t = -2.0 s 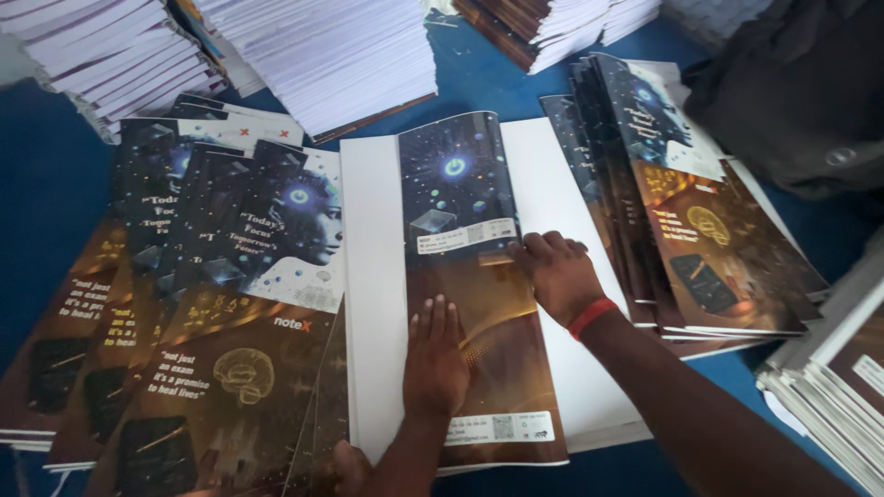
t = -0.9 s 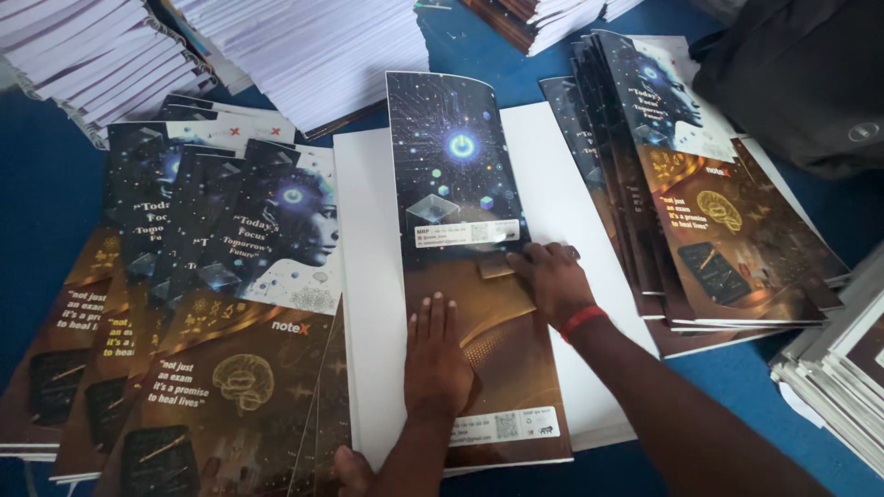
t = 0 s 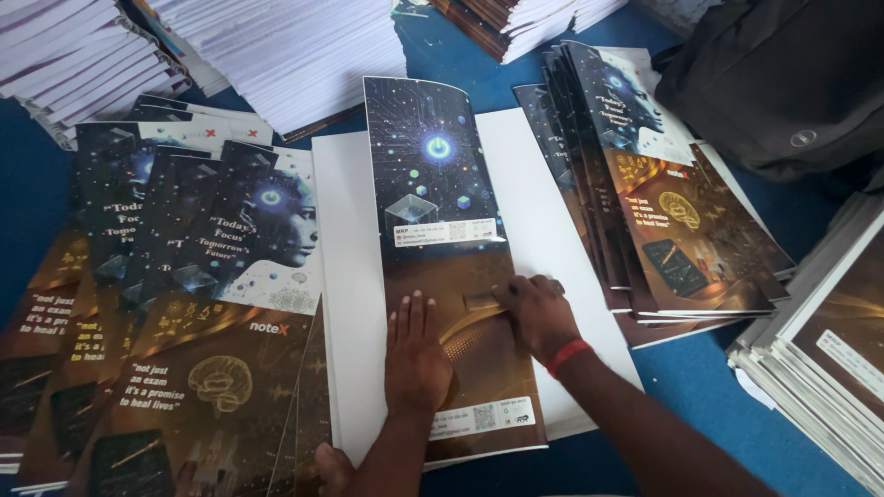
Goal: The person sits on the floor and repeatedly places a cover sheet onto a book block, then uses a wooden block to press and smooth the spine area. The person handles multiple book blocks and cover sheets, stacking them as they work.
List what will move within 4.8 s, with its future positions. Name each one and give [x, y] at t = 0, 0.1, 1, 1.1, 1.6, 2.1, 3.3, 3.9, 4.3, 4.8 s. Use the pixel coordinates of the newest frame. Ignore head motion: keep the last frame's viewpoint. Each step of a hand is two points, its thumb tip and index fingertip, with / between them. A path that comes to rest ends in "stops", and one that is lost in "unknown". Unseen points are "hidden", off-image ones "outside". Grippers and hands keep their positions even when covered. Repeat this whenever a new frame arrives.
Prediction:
brown wooden block: [510, 295] [512, 298] [510, 319] [511, 329] [517, 359] [519, 391] [544, 390] [529, 328] [520, 270] [523, 269]
blue and brown printed cover sheet: [450, 269] [453, 269] [451, 268] [450, 271] [454, 270] [455, 272] [450, 272] [440, 288] stops
left hand: [434, 345]/[428, 299] [435, 345]/[429, 298] [434, 342]/[429, 297] [435, 344]/[429, 294] [439, 344]/[430, 296] [433, 341]/[431, 296] [429, 344]/[427, 300] [418, 362]/[417, 318] [421, 364]/[417, 315] [444, 337]/[430, 300]
right hand: [512, 311]/[495, 291] [515, 314]/[497, 292] [512, 339]/[502, 317] [511, 352]/[499, 323] [523, 380]/[503, 355] [525, 428]/[502, 383] [555, 414]/[531, 374] [533, 342]/[520, 319] [527, 282]/[513, 261] [517, 310]/[506, 269]

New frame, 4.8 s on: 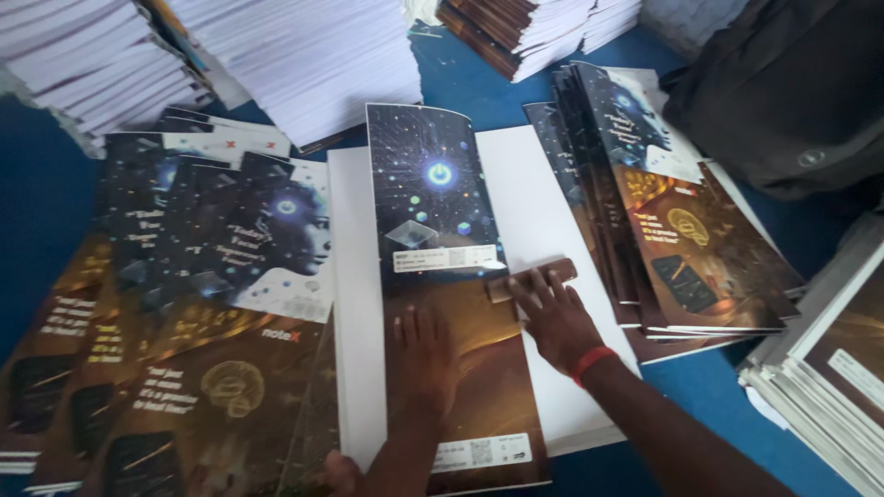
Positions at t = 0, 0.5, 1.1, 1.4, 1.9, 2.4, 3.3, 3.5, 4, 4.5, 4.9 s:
brown wooden block: [532, 280] [531, 285] [528, 255] [529, 242] [525, 231] [521, 221] [520, 203] [521, 196] [517, 177] [509, 162] [511, 156]
left hand: [452, 347]/[439, 310] [472, 348]/[459, 315] [472, 345]/[461, 307] stops
right hand: [525, 322]/[515, 280] [517, 334]/[507, 293] [508, 305]/[504, 265] [511, 293]/[500, 264] [506, 278]/[499, 238] [505, 267]/[495, 233] [499, 241]/[494, 208] [500, 233]/[494, 201] [498, 211]/[493, 180] [495, 189]/[487, 164] [499, 181]/[490, 153]

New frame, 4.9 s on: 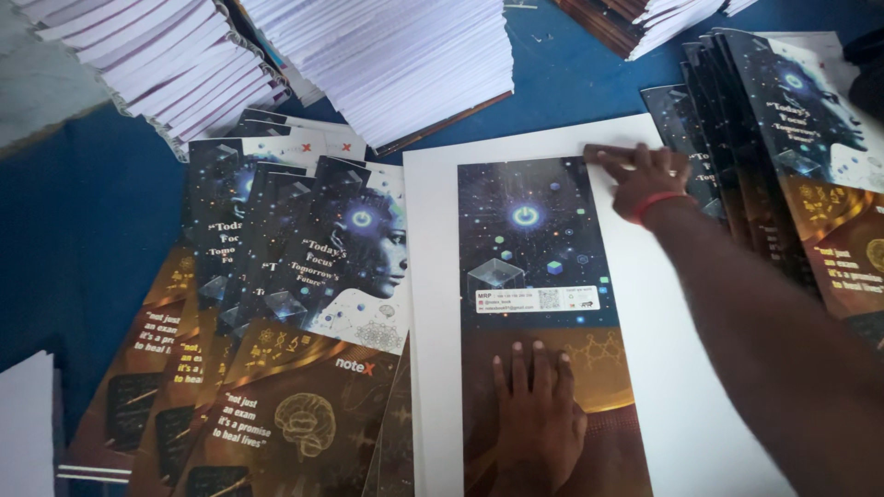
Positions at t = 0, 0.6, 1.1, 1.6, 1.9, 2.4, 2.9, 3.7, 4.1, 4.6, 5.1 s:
brown wooden block: [633, 159] [642, 239] [690, 382] outside outside outside stops
blue and brown printed cover sheet: [541, 331] [538, 326] [540, 333] [538, 332] [545, 337] [551, 331] [605, 285] outside outside outside outside
left hand: [578, 408]/[560, 355] [577, 407]/[558, 353] [577, 401]/[562, 355] [594, 492]/[575, 443] outside/[559, 464] outside/[566, 464] [576, 494]/[559, 446] [567, 492]/[544, 453] [560, 492]/[536, 448] [557, 489]/[537, 443] [555, 487]/[535, 436]
right hand: [613, 190]/[602, 153] [633, 249]/[629, 201] [665, 375]/[674, 322] outside/[737, 456] outside [620, 496]/[627, 477] [719, 435]/[737, 387] outside [875, 339]/outside [728, 400]/[756, 373] [749, 408]/[783, 372]

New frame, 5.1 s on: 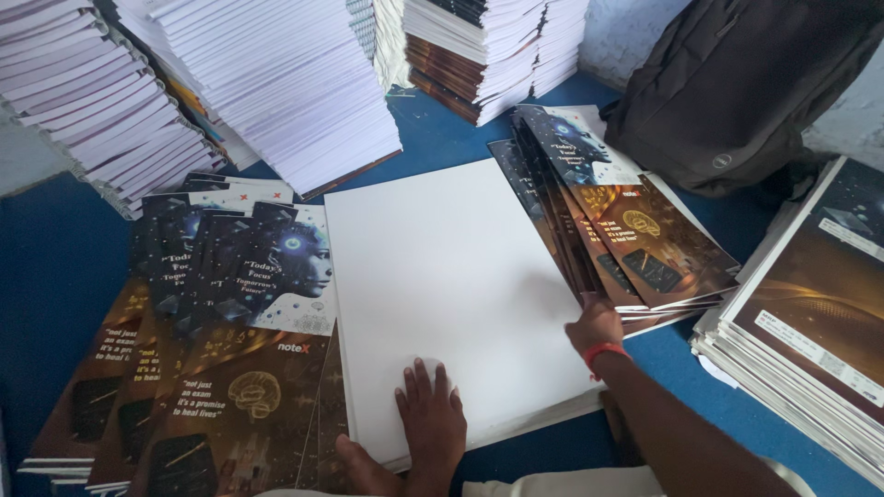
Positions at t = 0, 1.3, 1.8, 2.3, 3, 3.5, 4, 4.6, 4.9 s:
printed cover sheet with white reverse: [456, 298] [459, 303] [478, 295] [456, 301] [482, 266] [472, 275] [470, 282] stops
left hand: [454, 393]/[437, 363] [446, 390]/[425, 365] [444, 390]/[422, 364] [450, 392]/[424, 362] [450, 308]/[450, 324] [442, 320]/[435, 339] [424, 318]/[403, 309] stops
right hand: [571, 324]/[585, 297] [577, 306]/[593, 287] [629, 271]/[631, 244] [533, 308]/[540, 260] [461, 353]/[450, 313] [474, 280]/[466, 240] [463, 293]/[460, 236] [462, 299]/[462, 246] [462, 301]/[461, 246]

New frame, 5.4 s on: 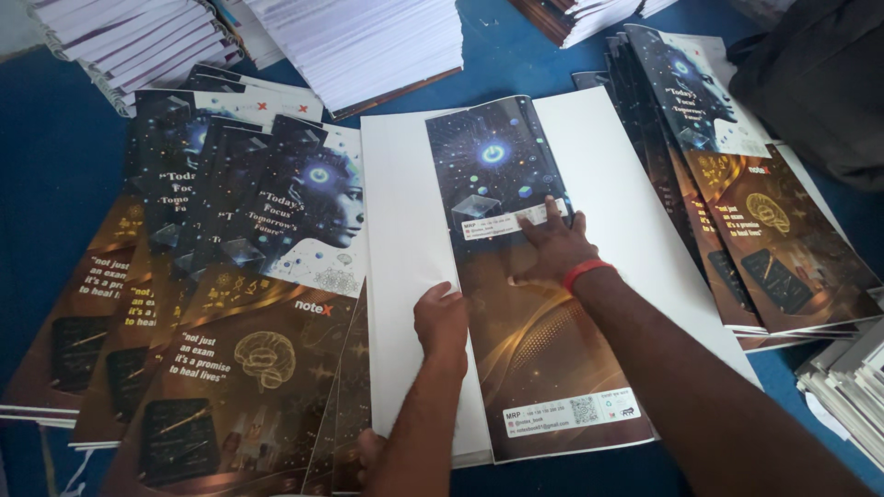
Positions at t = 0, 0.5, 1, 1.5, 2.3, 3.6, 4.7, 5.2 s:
brown wooden block: [697, 479] [697, 479] [697, 479] [697, 479] [697, 479] [697, 479] [709, 430] [613, 302]
printed cover sheet with white reverse: [533, 272] [514, 270] stops
left hand: [461, 303]/[447, 286] [457, 284]/[432, 271] [452, 291]/[438, 275] [441, 294]/[427, 285] [484, 297]/[485, 263] [497, 290]/[493, 260] [498, 298]/[493, 263] [497, 300]/[493, 262]
right hand: [514, 289]/[518, 220] [499, 283]/[511, 215] [496, 283]/[509, 215] [496, 283]/[508, 215] [492, 280]/[507, 216] [683, 434]/[680, 382] [673, 418]/[677, 415] [603, 312]/[603, 306]

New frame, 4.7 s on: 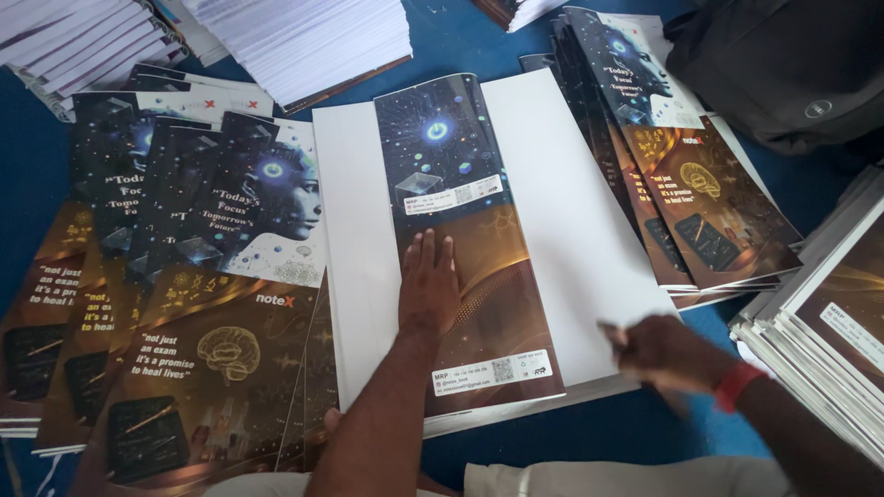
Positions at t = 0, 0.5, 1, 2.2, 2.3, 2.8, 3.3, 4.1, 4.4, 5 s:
brown wooden block: [642, 367] [554, 261] [517, 193] [508, 227] [509, 231] [516, 259] [520, 276] [525, 323] [528, 335] [528, 381]
right hand: [613, 361]/[618, 358] [546, 272]/[547, 266] [488, 224]/[476, 199] [519, 277]/[496, 227] [518, 278]/[496, 230] [514, 281]/[504, 257] [527, 291]/[509, 272] [537, 355]/[516, 319] [546, 359]/[519, 332] [550, 391]/[518, 374]

